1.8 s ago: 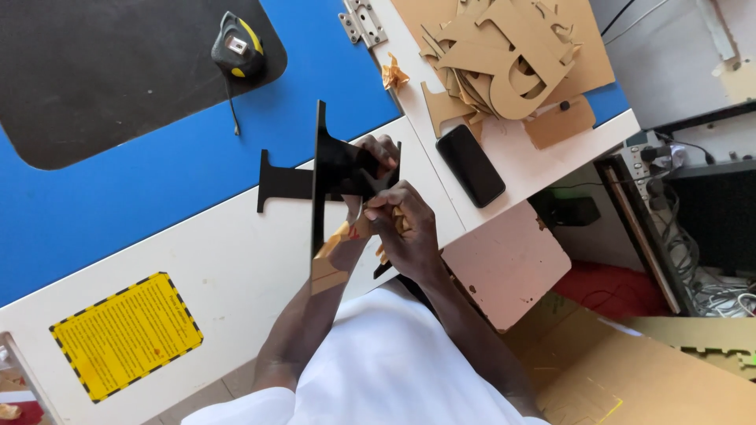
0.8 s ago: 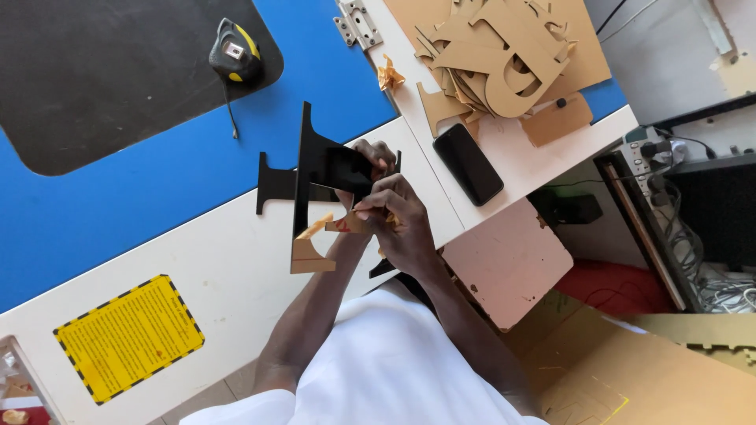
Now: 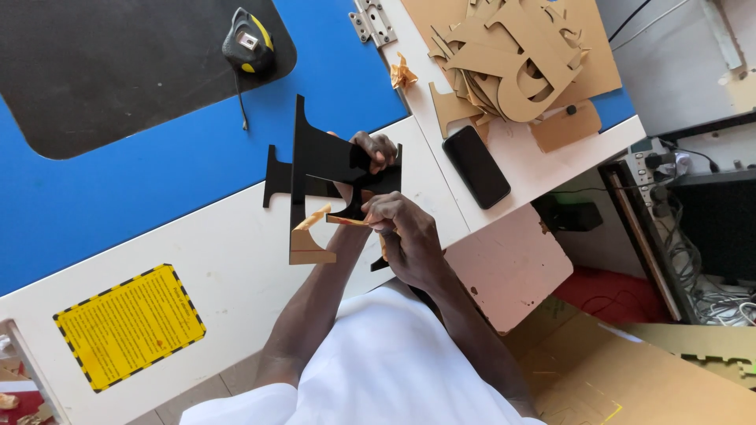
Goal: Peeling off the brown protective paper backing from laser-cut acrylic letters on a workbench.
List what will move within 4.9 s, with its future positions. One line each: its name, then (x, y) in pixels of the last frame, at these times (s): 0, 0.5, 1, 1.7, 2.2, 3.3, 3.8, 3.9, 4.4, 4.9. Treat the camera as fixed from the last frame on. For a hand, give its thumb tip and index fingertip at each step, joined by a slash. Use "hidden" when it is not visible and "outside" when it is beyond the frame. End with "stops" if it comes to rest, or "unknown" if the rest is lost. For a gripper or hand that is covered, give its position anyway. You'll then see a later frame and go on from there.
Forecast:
acrylic letter E: (334, 179) (312, 171) (347, 172) (376, 173) (329, 167) (323, 171) stops
acrylic letter R: (517, 59) (517, 59) (517, 59) (517, 59) (517, 59) (517, 59) (517, 59) (517, 59) (517, 59) (554, 43)
crumpled brown backing paper: (380, 227) (406, 238) (378, 237) (369, 243) (410, 251) (397, 175) (468, 153) (481, 149) (540, 132) (531, 160)
left hand: (327, 136)/(379, 160) (297, 159)/(341, 148) (350, 173)/(380, 164) (374, 168)/(416, 173) (323, 161)/(362, 145) (370, 145)/(391, 137) (446, 121)/(447, 118) (469, 116)/(466, 112) (539, 130)/(529, 118) (596, 97)/(608, 31)
right hand: (378, 220)/(370, 226) (420, 218)/(402, 214) (350, 220)/(341, 217) (354, 227)/(347, 225) (410, 224)/(405, 222) (396, 184)/(384, 159) (507, 160)/(484, 186) (513, 159)/(494, 189) (527, 112)/(524, 124) (518, 139)/(519, 145)

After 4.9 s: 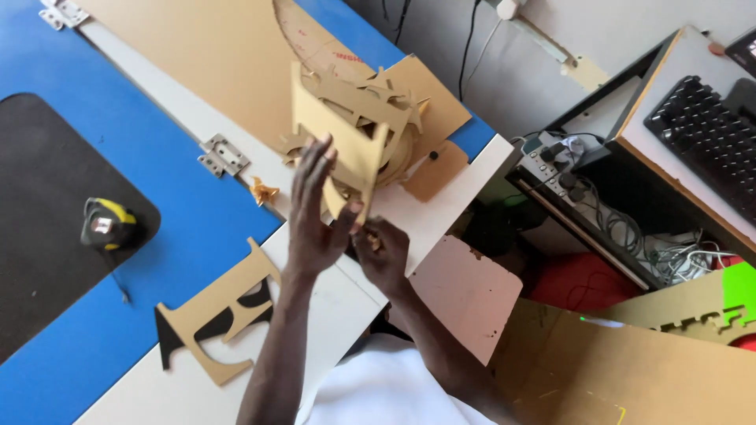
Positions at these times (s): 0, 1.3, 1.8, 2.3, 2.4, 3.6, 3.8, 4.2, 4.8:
acrylic letter R: (340, 144) (225, 392) (228, 391) (234, 386) (235, 381) (231, 339) (240, 339) (201, 324) (153, 332)
crumpled brown backing paper: (373, 241) (273, 365) (274, 370) (284, 347) (281, 351) (252, 334) (259, 328) (303, 315) (454, 272)
left hand: (361, 197)/(334, 150) (237, 371)/(225, 339) (241, 364)/(230, 335) (254, 347)/(242, 325) (250, 333)/(233, 309) (180, 331)/(220, 254) (188, 338)/(209, 251) (101, 301)/(119, 249) (50, 319)/(64, 271)
right hand: (353, 228)/(357, 233) (233, 350)/(230, 336) (236, 347)/(239, 339) (258, 327)/(264, 333) (263, 334)/(260, 342) (223, 322)/(224, 330) (228, 317)/(232, 321) (278, 302)/(287, 302) (455, 252)/(462, 261)

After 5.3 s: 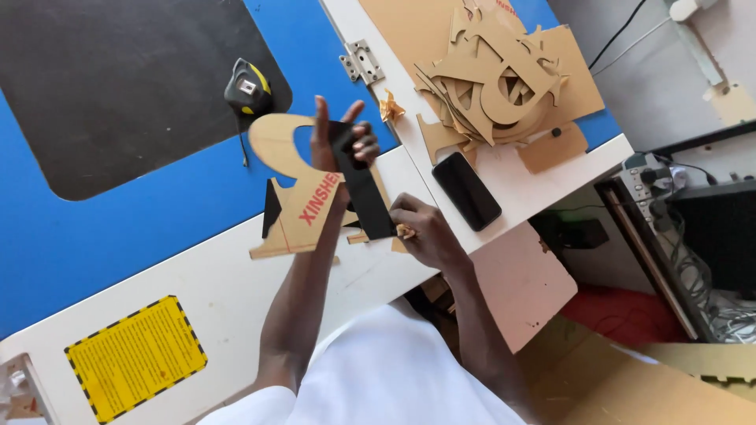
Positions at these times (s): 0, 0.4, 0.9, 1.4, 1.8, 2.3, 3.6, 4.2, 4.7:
acrylic letter R: (321, 184) (337, 188) (322, 179) (315, 186) (316, 189) (323, 191) (334, 136) (358, 140) (363, 136)
crumpled brown backing paper: (404, 231) (427, 215) (403, 239) (408, 249) (405, 249) (390, 243) (404, 240) (403, 252) (409, 253)
left hand: (316, 102)/(361, 103) (330, 136)/(400, 124) (299, 140)/(354, 98) (299, 143)/(355, 105) (299, 143)/(352, 108) (303, 145)/(351, 113) (338, 154)/(379, 163) (366, 157)/(394, 175) (370, 151)/(402, 171)
right hand: (393, 224)/(384, 225) (408, 202)/(409, 195) (374, 234)/(373, 217) (378, 241)/(376, 236) (381, 231)/(374, 227) (378, 235)/(376, 230) (375, 230)/(368, 224) (379, 235)/(374, 235) (386, 230)/(380, 227)

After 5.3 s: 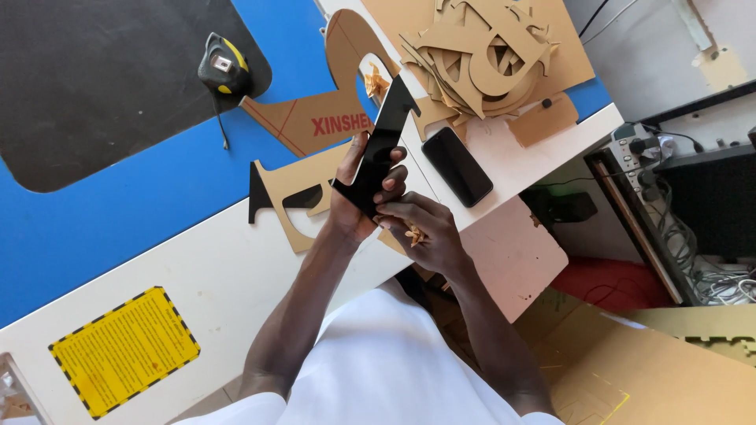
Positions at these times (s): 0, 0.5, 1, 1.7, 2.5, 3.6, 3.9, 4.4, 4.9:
acrylic letter R: (347, 118) (344, 119) (324, 134) (323, 181) (346, 206) (364, 187) (350, 190) (314, 180) (325, 187)
crumpled brown backing paper: (415, 235) (399, 233) (444, 216) (395, 198) (392, 190) (381, 209) (385, 215) (461, 196) (385, 195)
left hand: (360, 131)/(397, 155) (357, 132)/(394, 154) (333, 144)/(365, 154) (328, 138)/(375, 148) (363, 212)/(353, 158) (381, 151)/(413, 151) (357, 139)/(400, 144) (306, 132)/(349, 128) (325, 149)/(352, 121)
right hand: (380, 218)/(375, 210) (385, 218)/(384, 219) (432, 195)/(443, 198) (360, 182)/(364, 172) (360, 175)/(358, 173) (344, 203)/(347, 208) (365, 207)/(362, 206) (468, 173)/(468, 161) (354, 186)/(355, 173)

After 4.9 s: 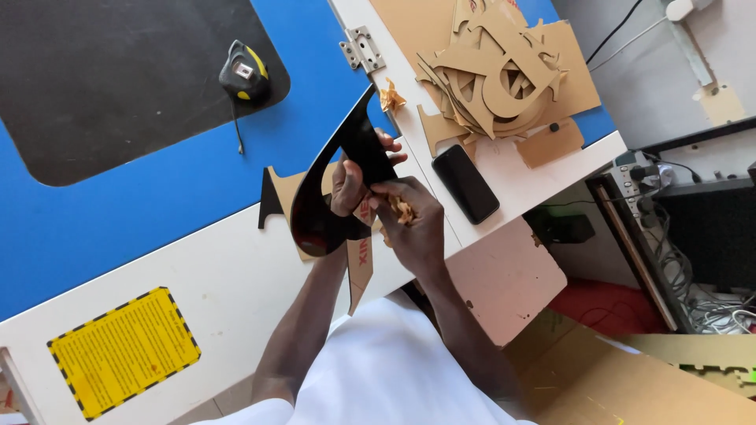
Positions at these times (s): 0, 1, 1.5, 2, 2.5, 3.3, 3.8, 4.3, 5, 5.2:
acrylic letter R: (340, 198) (361, 204) (359, 205) (344, 195) (337, 189) (350, 191) (359, 194) (359, 191) (328, 177) (317, 176)
crumpled brown backing paper: (400, 210) (414, 224) (404, 222) (407, 232) (389, 242) (395, 240) (403, 239) (396, 238) (407, 247) (410, 250)
left hand: (344, 161)/(371, 135) (366, 173)/(399, 146) (365, 176)/(395, 152) (338, 161)/(361, 132) (326, 152)/(337, 120) (345, 143)/(362, 123) (360, 145)/(371, 133) (358, 142)/(373, 129) (312, 139)/(321, 120) (297, 141)/(298, 116)
right hand: (371, 199)/(372, 187) (388, 208)/(390, 198) (386, 204)/(384, 206) (391, 218)/(390, 218) (356, 236)/(348, 226) (365, 226)/(357, 223) (371, 225)/(364, 222) (385, 229)/(379, 230) (397, 236)/(395, 236) (398, 233)/(394, 234)

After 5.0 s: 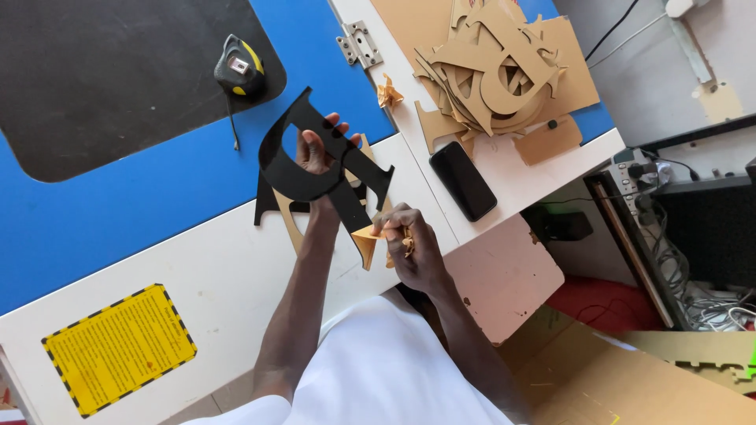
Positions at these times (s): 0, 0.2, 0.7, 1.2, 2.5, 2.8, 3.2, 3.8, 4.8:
acrylic letter R: (324, 172) (312, 171) (264, 162) (341, 200) (326, 194) stops
acrylic letter R: (496, 65) (496, 65) (496, 65) (496, 65) (542, 46) (562, 33) (531, 113) (464, 230) (392, 261)
crumpled brown backing paper: (402, 242) (404, 245) (441, 215) (465, 201) (567, 177) (558, 179) (556, 152) hidden (464, 224)
left hand: (307, 133)/(316, 114) (291, 135)/(293, 109) (234, 120)/(222, 100) (364, 161)/(361, 137) (516, 114)/(536, 85) (529, 105)/(542, 79) (447, 94)/(473, 82) (448, 193)/(416, 136) (420, 218)/(427, 175)
right hand: (392, 231)/(389, 231) (393, 228)/(389, 228) (421, 211)/(426, 197) (456, 182)/(458, 174) (561, 161)/(565, 146) (588, 163)/(559, 184) (540, 133)/(562, 101) (392, 183)/(395, 186) (427, 188)/(433, 185)

